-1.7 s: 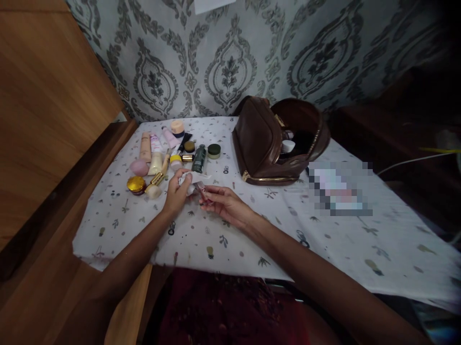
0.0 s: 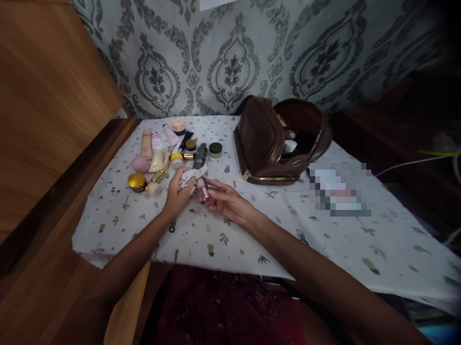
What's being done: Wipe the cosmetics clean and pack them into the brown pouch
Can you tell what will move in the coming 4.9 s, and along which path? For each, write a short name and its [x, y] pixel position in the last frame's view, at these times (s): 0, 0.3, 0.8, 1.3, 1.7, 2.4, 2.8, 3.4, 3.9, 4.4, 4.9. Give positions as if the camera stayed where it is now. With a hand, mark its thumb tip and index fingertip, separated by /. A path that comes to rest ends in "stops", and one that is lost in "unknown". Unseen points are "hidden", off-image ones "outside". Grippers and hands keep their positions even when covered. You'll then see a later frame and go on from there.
white tissue wipe: [192, 176] [193, 182] [188, 182] [189, 182] [201, 187] [222, 203] [207, 191] [216, 202] [194, 186] [199, 188] [203, 193]
red lip gloss with pink cap: [205, 191] [208, 189] [213, 186] [209, 190] [211, 191] [219, 185] [214, 191] [217, 183] [212, 193] [212, 191] [219, 185]
left hand: [196, 178]/[194, 178] [197, 183]/[200, 182] [195, 182]/[196, 179] [193, 177]/[191, 181] [204, 186]/[204, 182] [218, 205]/[227, 201] [208, 192]/[213, 186] [218, 204]/[223, 200] [202, 184]/[203, 180] [207, 188]/[208, 184] [210, 193]/[212, 187]
right hand: [207, 192]/[203, 179] [210, 187]/[205, 178] [213, 180]/[208, 182] [209, 187]/[205, 181] [210, 187]/[207, 184] [218, 176]/[218, 175] [213, 181]/[210, 178] [217, 177]/[216, 173] [209, 186]/[205, 181] [213, 183]/[210, 179] [221, 174]/[221, 171]

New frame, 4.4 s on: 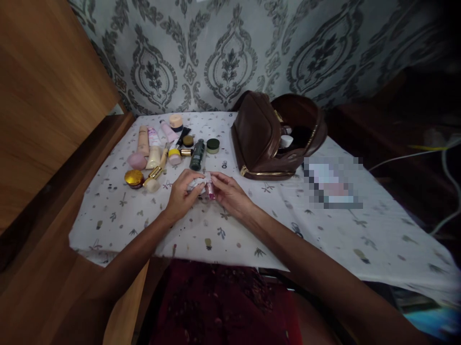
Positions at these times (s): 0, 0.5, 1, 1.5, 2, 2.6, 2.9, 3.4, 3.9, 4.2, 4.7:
white tissue wipe: [197, 183] [200, 188] [196, 184] [199, 186] [200, 186] [186, 182] [186, 183] [197, 188] [204, 194] [217, 193] [268, 178]
red lip gloss with pink cap: [210, 186] [216, 180] [215, 173] [216, 173] [205, 177] [200, 186] [202, 183] [208, 182] [218, 174] [236, 174] [302, 161]
left hand: [205, 183]/[205, 179] [207, 188]/[209, 182] [201, 177]/[199, 175] [206, 185]/[206, 180] [204, 184]/[207, 181] [194, 176]/[196, 180] [194, 174]/[195, 176] [203, 183]/[205, 179] [209, 189]/[211, 181] [226, 190]/[229, 183] [276, 180]/[285, 158]
right hand: [210, 178]/[208, 174] [218, 170]/[218, 166] [219, 172]/[226, 162] [212, 176]/[210, 171] [207, 184]/[203, 171] [202, 195]/[198, 182] [201, 194]/[198, 177] [204, 191]/[208, 169] [212, 178]/[222, 162] [232, 177]/[240, 163] [301, 161]/[311, 149]

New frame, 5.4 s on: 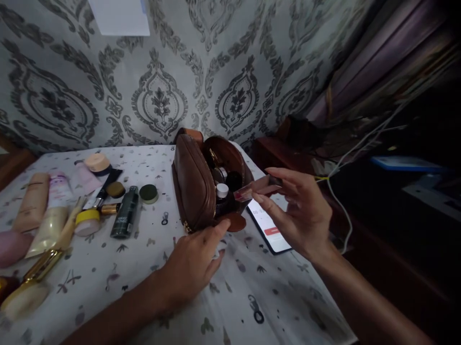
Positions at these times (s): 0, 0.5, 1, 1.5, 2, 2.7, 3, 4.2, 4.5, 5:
white tissue wipe: [218, 249] [217, 252] [217, 249] [217, 251] [216, 254] [214, 252] [211, 254] [87, 260] [93, 262] [99, 261]
red lip gloss with pink cap: [256, 189] [235, 195] hidden hidden hidden hidden hidden hidden hidden hidden
left hand: [220, 250]/[229, 221] [215, 252]/[227, 222] [213, 253]/[228, 223] [212, 254]/[227, 222] [213, 254]/[228, 220] [212, 254]/[227, 218] [213, 252]/[226, 217] [91, 256]/[100, 248] [97, 260]/[106, 252] [102, 260]/[111, 252]
right hand: [253, 195]/[263, 171] [234, 197]/[229, 189] [237, 199]/[235, 201] [241, 198]/[238, 203] [241, 202]/[231, 199] [242, 211]/[235, 210] [240, 245]/[250, 267] [105, 275]/[100, 283] [103, 283]/[97, 291] [102, 283]/[97, 291]

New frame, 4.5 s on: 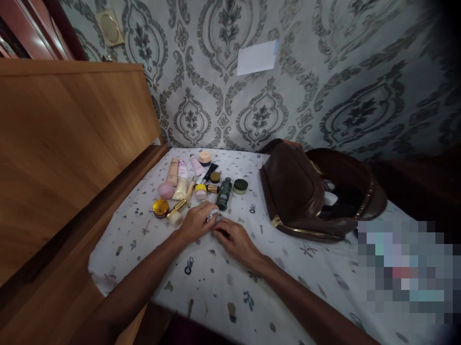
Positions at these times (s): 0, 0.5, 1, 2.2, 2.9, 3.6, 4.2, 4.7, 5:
white tissue wipe: [212, 215] [213, 217] [184, 195] [217, 208] [232, 217] [218, 211] [221, 210] [237, 218] [228, 219]
shiny gold cosmetic tube: [179, 206] [179, 206] hidden [218, 217] [238, 225] [225, 231] [229, 230] [240, 225] [237, 232]
left hand: [216, 214]/[219, 213] [216, 216]/[220, 215] [185, 194]/[185, 192] [229, 209]/[223, 211] [240, 223]/[236, 201] [226, 209]/[219, 215] [230, 210]/[228, 202] [243, 231]/[249, 215] [235, 219]/[238, 207]
right hand: [216, 231]/[211, 234] [215, 230]/[212, 234] [216, 231]/[211, 234] [224, 229]/[223, 210] [234, 230]/[229, 218] [229, 241]/[229, 235] [236, 234]/[228, 231] [251, 226]/[241, 231] [241, 230]/[232, 229]

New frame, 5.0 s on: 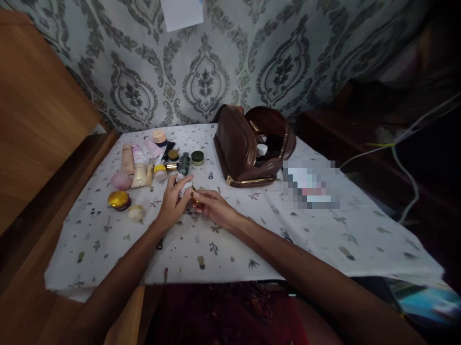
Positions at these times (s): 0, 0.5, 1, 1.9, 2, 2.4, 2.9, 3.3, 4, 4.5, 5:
white tissue wipe: [185, 190] [181, 185] [175, 183] [177, 185] [182, 186] [174, 183] [173, 184] [186, 197] [184, 190] [176, 196] [170, 189]
shiny gold cosmetic tube: [196, 198] [190, 192] [188, 193] [190, 194] [193, 194] [189, 195] [189, 194] [193, 186] [198, 187] [192, 190] [188, 191]
left hand: [190, 187]/[193, 176] [182, 181]/[184, 170] [181, 181]/[181, 173] [181, 181]/[182, 174] [188, 186]/[186, 173] [178, 179]/[179, 173] [178, 179]/[181, 176] [193, 189]/[197, 191] [191, 190]/[190, 194] [184, 179]/[182, 199] [171, 172]/[176, 187]
right hand: [193, 195]/[189, 197] [192, 196]/[193, 187] [187, 206]/[185, 191] [191, 197]/[189, 188] [193, 193]/[191, 187] [188, 201]/[187, 192] [190, 196]/[189, 196] [191, 197]/[190, 191] [198, 185]/[201, 186] [197, 189]/[196, 181] [191, 198]/[197, 193]

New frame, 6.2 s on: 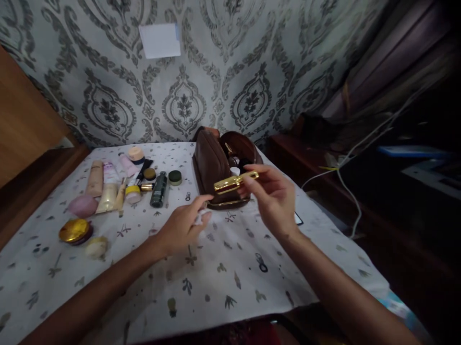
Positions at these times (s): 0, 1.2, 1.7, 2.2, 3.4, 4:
white tissue wipe: [201, 218] [233, 219] [231, 220] [195, 220] hidden [154, 203]
black and gold lipstick: [147, 188] [147, 188] [147, 188] [147, 188] [149, 182] [179, 208]
left hand: [211, 213]/[214, 201] [234, 215]/[240, 195] [232, 216]/[237, 195] [198, 218]/[202, 207] [145, 187]/[149, 178] [162, 201]/[163, 199]
right hand: [243, 176]/[246, 168] [244, 182]/[239, 181] [249, 181]/[240, 178] [238, 194]/[229, 190] [170, 227]/[171, 232] [172, 224]/[173, 212]

